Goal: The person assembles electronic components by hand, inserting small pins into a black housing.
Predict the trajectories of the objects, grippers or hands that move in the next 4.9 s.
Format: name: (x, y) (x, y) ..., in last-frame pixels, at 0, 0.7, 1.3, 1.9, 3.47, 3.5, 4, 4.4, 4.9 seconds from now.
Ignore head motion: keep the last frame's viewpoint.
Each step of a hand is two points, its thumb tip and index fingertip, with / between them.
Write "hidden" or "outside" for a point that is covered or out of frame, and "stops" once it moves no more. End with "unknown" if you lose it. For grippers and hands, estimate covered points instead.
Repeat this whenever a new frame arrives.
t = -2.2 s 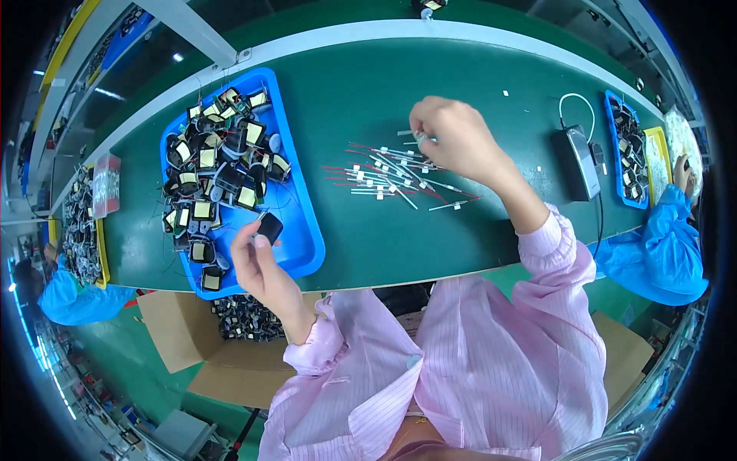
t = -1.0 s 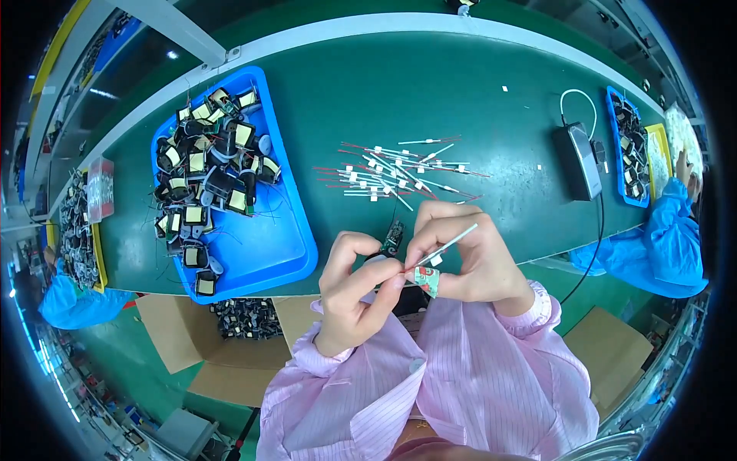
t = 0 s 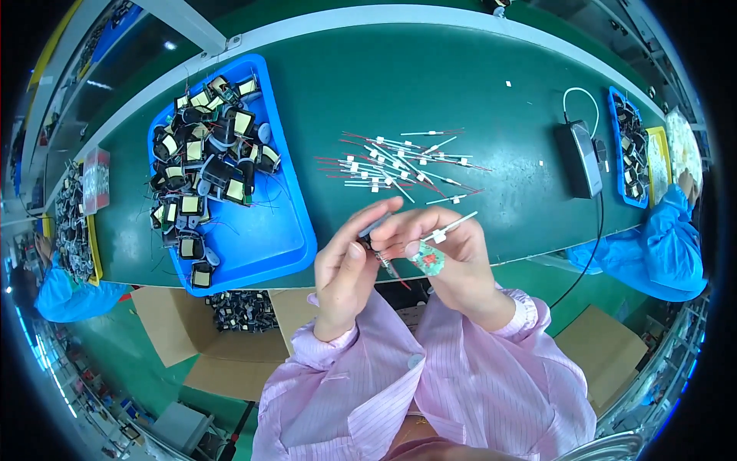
black housing with grey end cap: (373, 234) (388, 265) (385, 260) (382, 260) stops
white pin with red wires: (438, 234) (470, 248) (471, 274) (462, 271) (445, 270) (445, 270) (444, 267) (441, 268) (441, 261)
left hand: (358, 245)/(379, 204) (394, 277)/(384, 244) (364, 271)/(370, 245) (357, 270)/(369, 246) (360, 267)/(367, 243) stops
right hand: (413, 250)/(409, 243) (432, 271)/(432, 254) (428, 288)/(434, 267) (419, 278)/(431, 260) (416, 267)/(418, 253) stops

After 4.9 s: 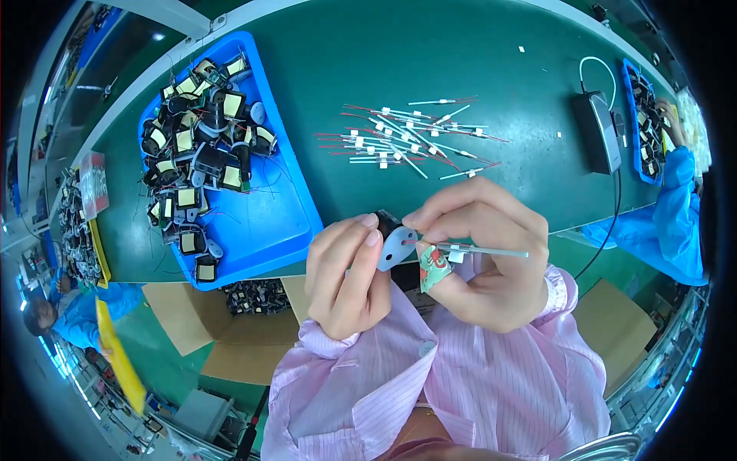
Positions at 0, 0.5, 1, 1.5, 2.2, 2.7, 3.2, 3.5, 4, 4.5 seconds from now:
black housing with grey end cap: (393, 241) (397, 240) (402, 239) (405, 224) (402, 238) (396, 234) (388, 232) (385, 227) (381, 195) (389, 190)
white pin with red wires: (462, 249) (461, 255) (453, 236) (454, 210) (460, 207) (447, 207) (442, 195) (410, 185) (419, 161) (425, 158)
right hand: (433, 250)/(434, 236) (432, 254)/(431, 239) (427, 244)/(427, 229) (433, 222)/(433, 208) (434, 221)/(435, 208) (424, 222)/(425, 204) (419, 211)/(418, 187) (387, 222)/(392, 179) (393, 191)/(400, 158) (401, 187)/(406, 158)

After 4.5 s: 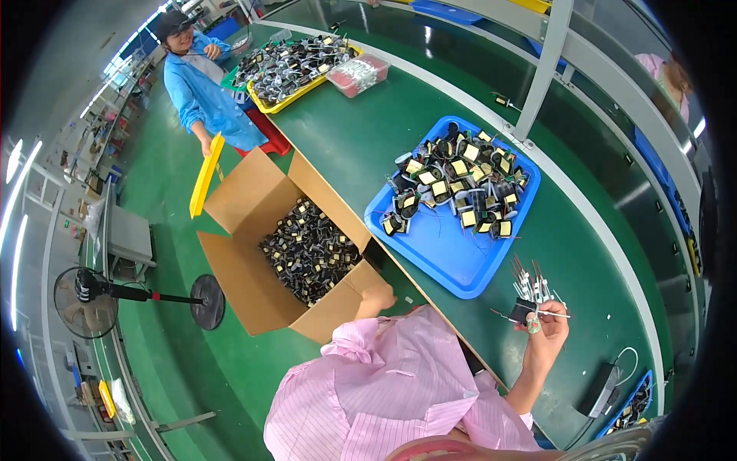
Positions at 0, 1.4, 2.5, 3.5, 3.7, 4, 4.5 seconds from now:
black housing with grey end cap: (523, 311) (519, 301) (535, 317) (526, 303) (508, 310) (486, 320) (475, 325)
left hand: (396, 297)/(388, 293) (506, 319)/(523, 297) (340, 137)/(334, 139) (512, 323)/(527, 297) (507, 321)/(517, 303) (496, 330)/(508, 309) (495, 334)/(507, 314)
right hand: (531, 314)/(542, 306) (513, 322)/(532, 312) (530, 318)/(546, 307) (515, 333)/(535, 311) (537, 337)/(560, 307) (517, 342)/(532, 327) (517, 355)/(524, 343)

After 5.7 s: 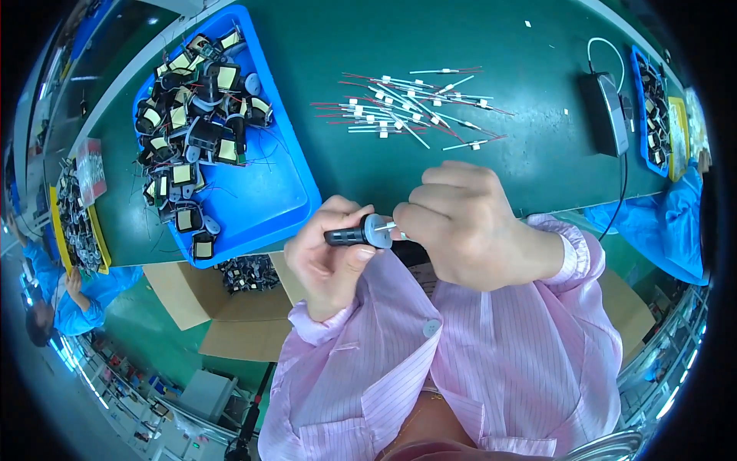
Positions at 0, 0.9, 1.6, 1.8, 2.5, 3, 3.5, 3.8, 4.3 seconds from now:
black housing with grey end cap: (358, 234) (374, 119) outside hidden hidden hidden hidden hidden hidden
white pin with red wires: (388, 227) (367, 116) outside hidden hidden hidden hidden hidden hidden
black housing with grey end cap: hidden hidden hidden hidden hidden (169, 170) (175, 178) (186, 177) (260, 202)
white pin with red wires: hidden hidden hidden hidden hidden (433, 68) (454, 57) (496, 23) (492, 70)
left hand: (382, 254)/(368, 218) (313, 211)/(279, 169) (301, 171)/(285, 163) (300, 170)/(286, 161) (230, 179)/(189, 164) (205, 175)/(175, 161) (197, 178)/(182, 175) (194, 183)/(182, 192) (238, 203)/(253, 208)
right hand: (418, 241)/(410, 229) (442, 111)/(420, 102) outside outside (448, 82)/(429, 77) (457, 72)/(447, 64) (449, 54)/(448, 51) (484, 25)/(475, 26) (479, 61)/(466, 71)

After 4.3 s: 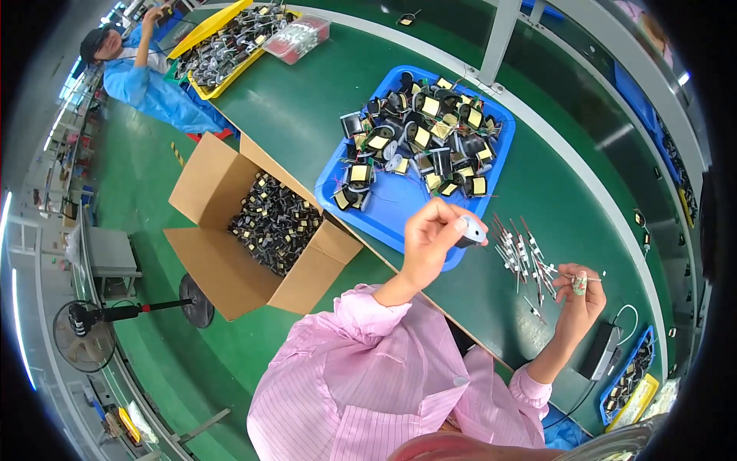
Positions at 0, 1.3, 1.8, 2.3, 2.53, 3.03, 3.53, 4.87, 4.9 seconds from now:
black housing with grey end cap: (469, 232) (494, 258) (507, 266) (510, 267) (500, 278) stops
white pin with red wires: (582, 279) (551, 264) (561, 266) (548, 276) (544, 280) (546, 288) (553, 284) (549, 320) (550, 321)
left hand: (459, 219)/(455, 228) (494, 239)/(504, 241) (513, 260)/(522, 257) (512, 285)/(520, 275) (512, 286)/(520, 278) (520, 290)/(525, 285) (522, 291)/(528, 287) (506, 293)/(515, 267) (506, 295)/(516, 264)
right hand: (581, 271)/(571, 271) (554, 266)/(550, 253) (563, 268)/(556, 260) (545, 279)/(539, 274) (537, 292)/(541, 281) (535, 295)/(537, 283) (532, 294)/(538, 278) (529, 321)/(533, 314) (530, 322)/(534, 315)

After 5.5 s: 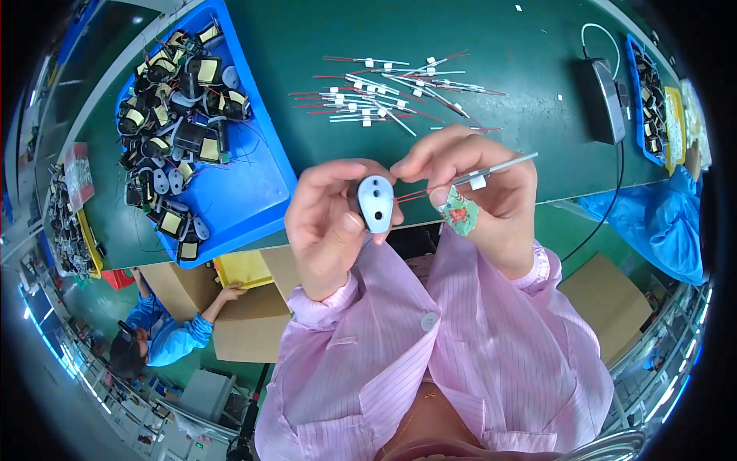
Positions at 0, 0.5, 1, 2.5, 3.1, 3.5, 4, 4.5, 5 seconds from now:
black housing with grey end cap: (372, 203) (380, 208) (378, 213) (378, 211) (377, 213) (378, 211) (385, 212) (383, 217) (384, 218)
white pin with red wires: (477, 175) (476, 179) (470, 214) (452, 213) (457, 229) (447, 223) (452, 222) (445, 242) (443, 251)
left hand: (364, 247)/(355, 159) (403, 226)/(377, 165) (390, 217)/(371, 171) (394, 219)/(375, 167) (394, 222)/(375, 168) (393, 220)/(375, 168) (396, 222)/(387, 173) (391, 225)/(387, 179) (386, 226)/(384, 179)
right hand: (434, 198)/(431, 178) (432, 206)/(426, 185) (425, 220)/(431, 208) (418, 213)/(421, 194) (414, 219)/(422, 201) (417, 216)/(419, 200) (425, 216)/(425, 201) (420, 215)/(420, 207) (422, 226)/(419, 213)

